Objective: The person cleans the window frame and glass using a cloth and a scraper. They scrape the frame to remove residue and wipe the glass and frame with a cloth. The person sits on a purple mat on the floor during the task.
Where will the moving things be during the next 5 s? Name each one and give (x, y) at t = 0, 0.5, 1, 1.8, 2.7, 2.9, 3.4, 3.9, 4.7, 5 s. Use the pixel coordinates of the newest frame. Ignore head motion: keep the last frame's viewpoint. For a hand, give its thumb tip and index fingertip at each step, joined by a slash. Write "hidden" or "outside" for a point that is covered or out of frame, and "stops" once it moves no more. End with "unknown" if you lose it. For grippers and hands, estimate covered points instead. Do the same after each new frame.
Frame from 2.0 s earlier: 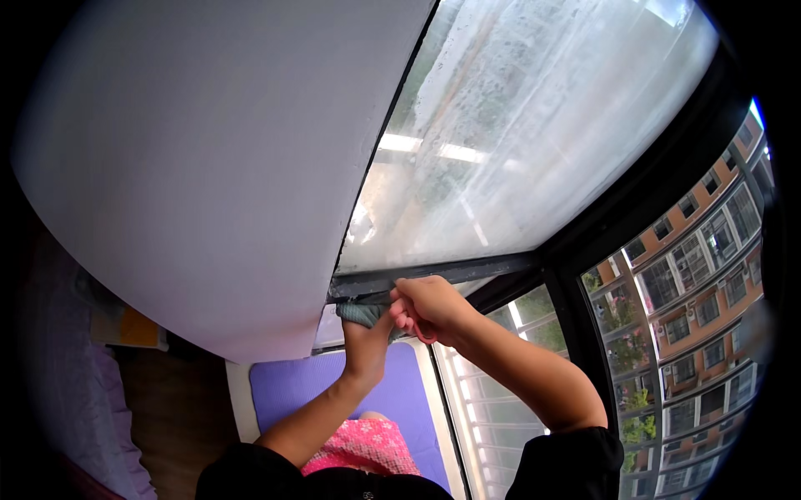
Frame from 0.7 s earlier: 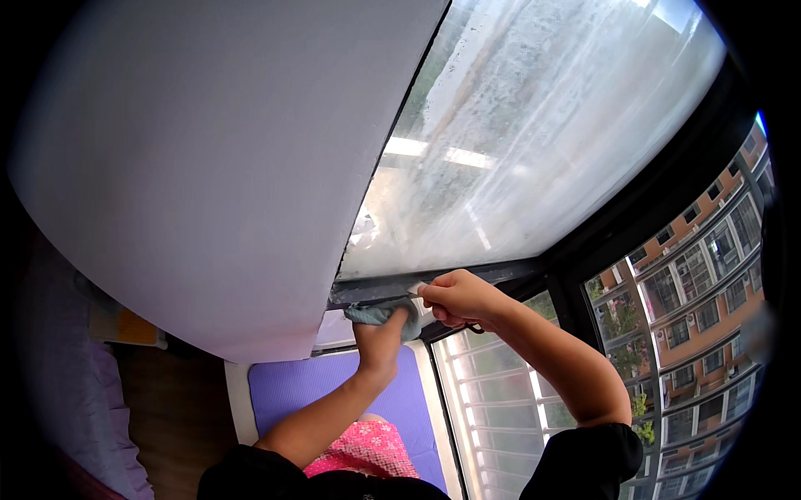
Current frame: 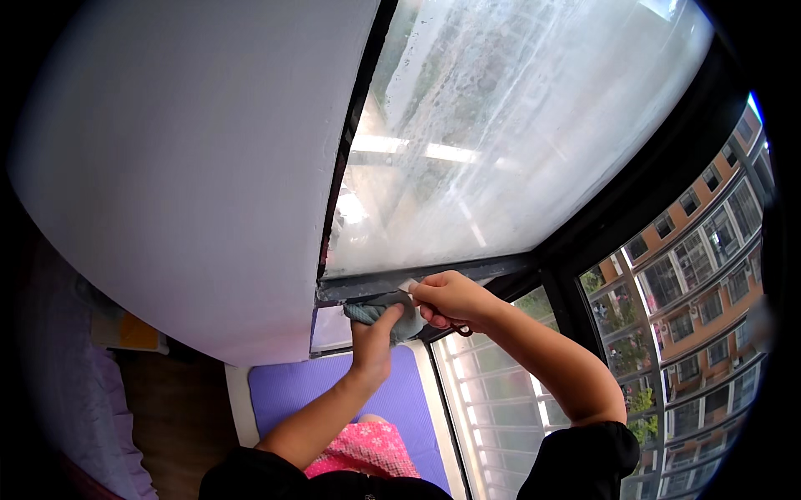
gray-green cloth: (383, 311) (385, 310) (388, 315) (384, 312) (384, 312) (383, 313) (381, 314) (370, 338) (354, 335) (351, 340)
small red-handled scraper: (419, 295) (418, 295) (422, 295) (417, 291) (415, 292) (409, 292) (400, 292) (428, 305) (418, 333) (406, 337)
left hand: (397, 306)/(387, 289) (396, 305)/(388, 286) (392, 314)/(389, 294) (392, 314)/(384, 294) (391, 313)/(383, 294) (391, 313)/(383, 295) (389, 313)/(381, 293) (347, 321)/(368, 315) (342, 336)/(359, 320) (338, 327)/(350, 319)
right hand: (410, 287)/(419, 306) (414, 291)/(428, 308) (418, 292)/(423, 310) (440, 295)/(420, 286) (437, 303)/(418, 286) (433, 305)/(411, 287) (427, 306)/(406, 286) (427, 313)/(422, 303) (386, 343)/(389, 336) (390, 339)/(393, 326)

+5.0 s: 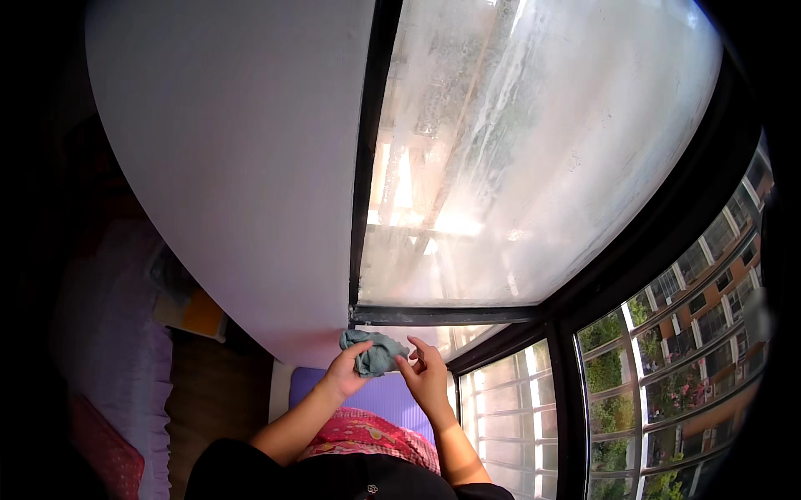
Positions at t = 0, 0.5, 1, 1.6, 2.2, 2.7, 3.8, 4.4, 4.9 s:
gray-green cloth: (376, 352) (363, 327) (365, 328) (418, 330) (403, 333) (459, 336) (508, 332) (510, 327) (507, 335)
small red-handled scraper: (414, 357) (374, 339) (365, 344) (423, 338) (407, 344) (464, 337) (517, 333) stops
left hand: (368, 342)/(378, 338) (366, 330)/(375, 325) (355, 333)/(367, 327) (409, 338)/(420, 330) (398, 338)/(412, 333) (448, 341)/(459, 335) (502, 340)/(513, 333) (507, 331)/(516, 326) (505, 331)/(515, 330)
right hand: (402, 357)/(407, 348) (377, 323)/(376, 319) (374, 337)/(367, 315) (434, 331)/(431, 314) (418, 340)/(409, 317) (474, 333)/(473, 314) (526, 332)/(532, 315) (521, 330)/(526, 313) (522, 337)/(527, 318)

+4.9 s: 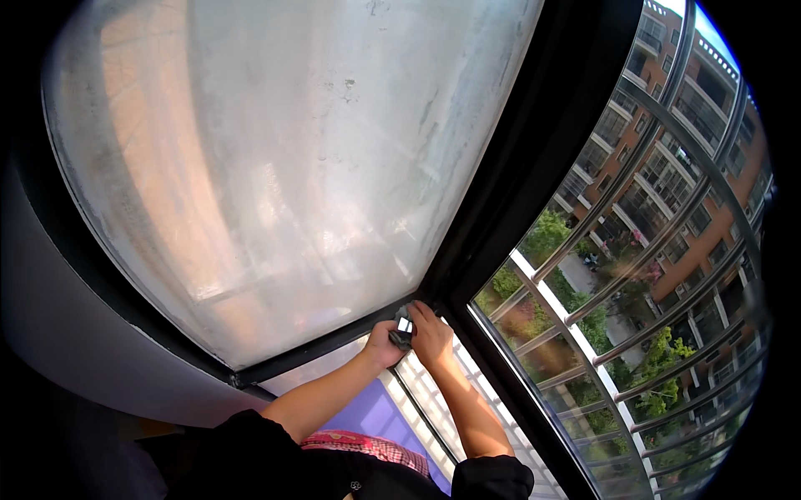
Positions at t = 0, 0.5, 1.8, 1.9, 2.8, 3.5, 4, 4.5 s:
gray-green cloth: (402, 329) (417, 321) (407, 321) stops
small red-handled scraper: (409, 327) (446, 320) (414, 314) (414, 314) (414, 317) (421, 310) (419, 318) (425, 322)
right hand: (417, 326)/(412, 306) (445, 318)/(448, 307) (419, 317)/(410, 324) (419, 316)/(410, 323) (413, 321)/(406, 328) (427, 310)/(418, 317) (424, 316)/(417, 322) (428, 324)/(420, 332)

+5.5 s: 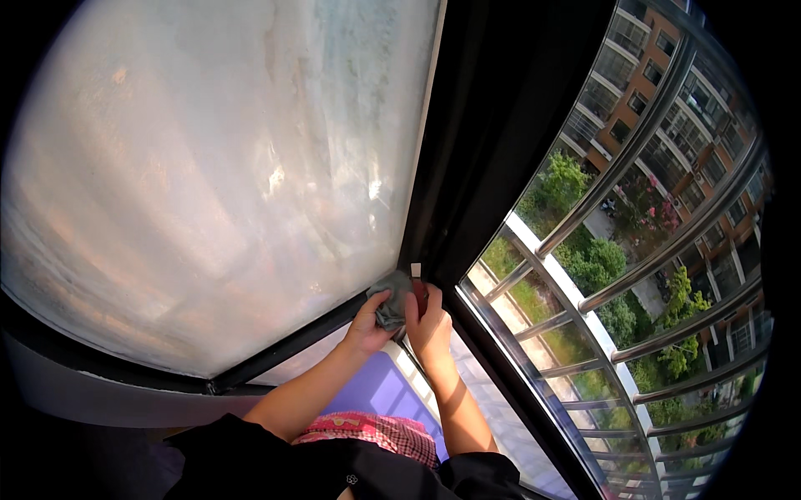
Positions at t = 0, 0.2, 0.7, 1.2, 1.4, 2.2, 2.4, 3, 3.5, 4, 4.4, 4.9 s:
small red-handled scraper: (418, 285) (403, 304) (400, 301) (406, 299) (404, 295) (400, 299) (405, 295) (423, 296) stops
right hand: (414, 297)/(418, 294) (410, 307)/(401, 318) (404, 302)/(396, 313) (407, 298)/(398, 312) (404, 299)/(395, 314) (410, 293)/(400, 301) (407, 295)/(398, 307) (407, 300)/(414, 301) (403, 295)/(409, 292) stops

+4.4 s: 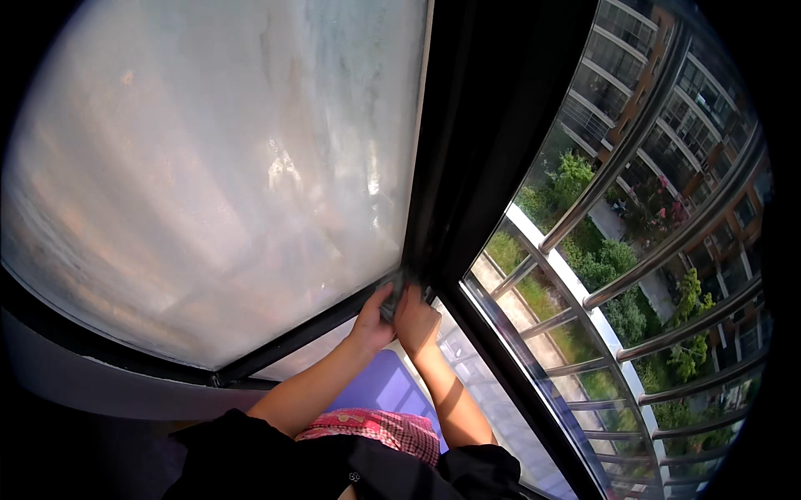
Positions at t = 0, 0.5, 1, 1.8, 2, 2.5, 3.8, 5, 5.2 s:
gray-green cloth: (396, 295) (394, 296) (398, 301) (396, 294) (394, 273) (393, 270) (386, 319) (392, 309) (392, 304)
small red-handled scraper: (425, 295) (427, 293) (413, 300) (421, 284) (411, 275) (379, 283) (407, 301) (416, 284) (414, 285)
left hand: (389, 286)/(401, 282) (390, 287)/(400, 285) (388, 288)/(399, 286) (388, 286)/(401, 280) (390, 278)/(404, 273) (391, 289)/(402, 283) (377, 315)/(387, 310) (392, 306)/(394, 292) (403, 301)/(399, 286)
right hand: (404, 293)/(409, 286) (402, 293)/(408, 288) (414, 304)/(403, 312) (411, 283)/(418, 270) (406, 281)/(419, 254) (392, 288)/(404, 255) (405, 308)/(401, 306) (410, 281)/(420, 292) (412, 283)/(421, 288)

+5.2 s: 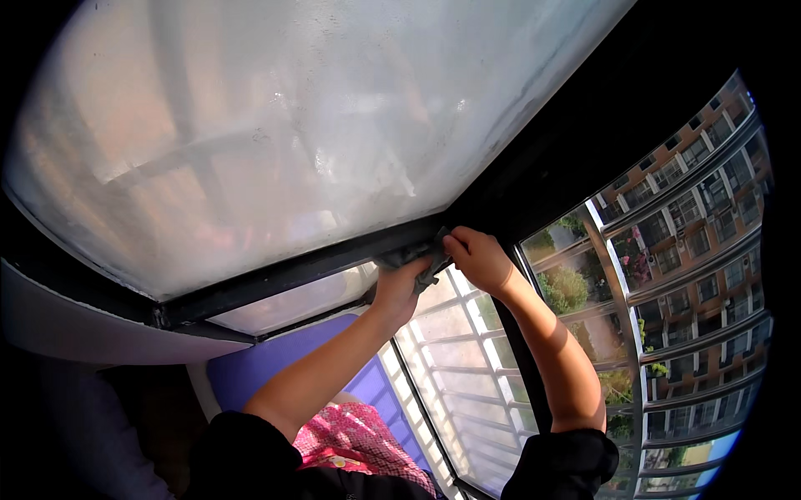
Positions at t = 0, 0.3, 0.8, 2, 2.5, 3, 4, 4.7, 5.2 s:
gray-green cloth: (413, 259) (410, 259) (402, 256) (401, 265) (396, 267) (389, 270) stops
small red-handled scraper: (447, 241) (446, 249) (426, 261) (423, 260) (429, 241) (424, 245) (406, 251) (415, 253) (424, 254)
left hand: (429, 258)/(426, 239) (427, 257)/(431, 250) (412, 254)/(416, 261) (404, 252)/(415, 258) (396, 263)/(397, 250) (390, 267)/(392, 252) (394, 271)/(394, 254) (397, 272)/(397, 255) (401, 270)/(401, 254)
right hand: (447, 238)/(452, 247) (446, 246)/(437, 256) (434, 250)/(418, 261) (436, 246)/(420, 255) (431, 235)/(428, 248) (423, 240)/(434, 257) (403, 247)/(416, 263) (406, 247)/(420, 263) (418, 247)/(423, 263)

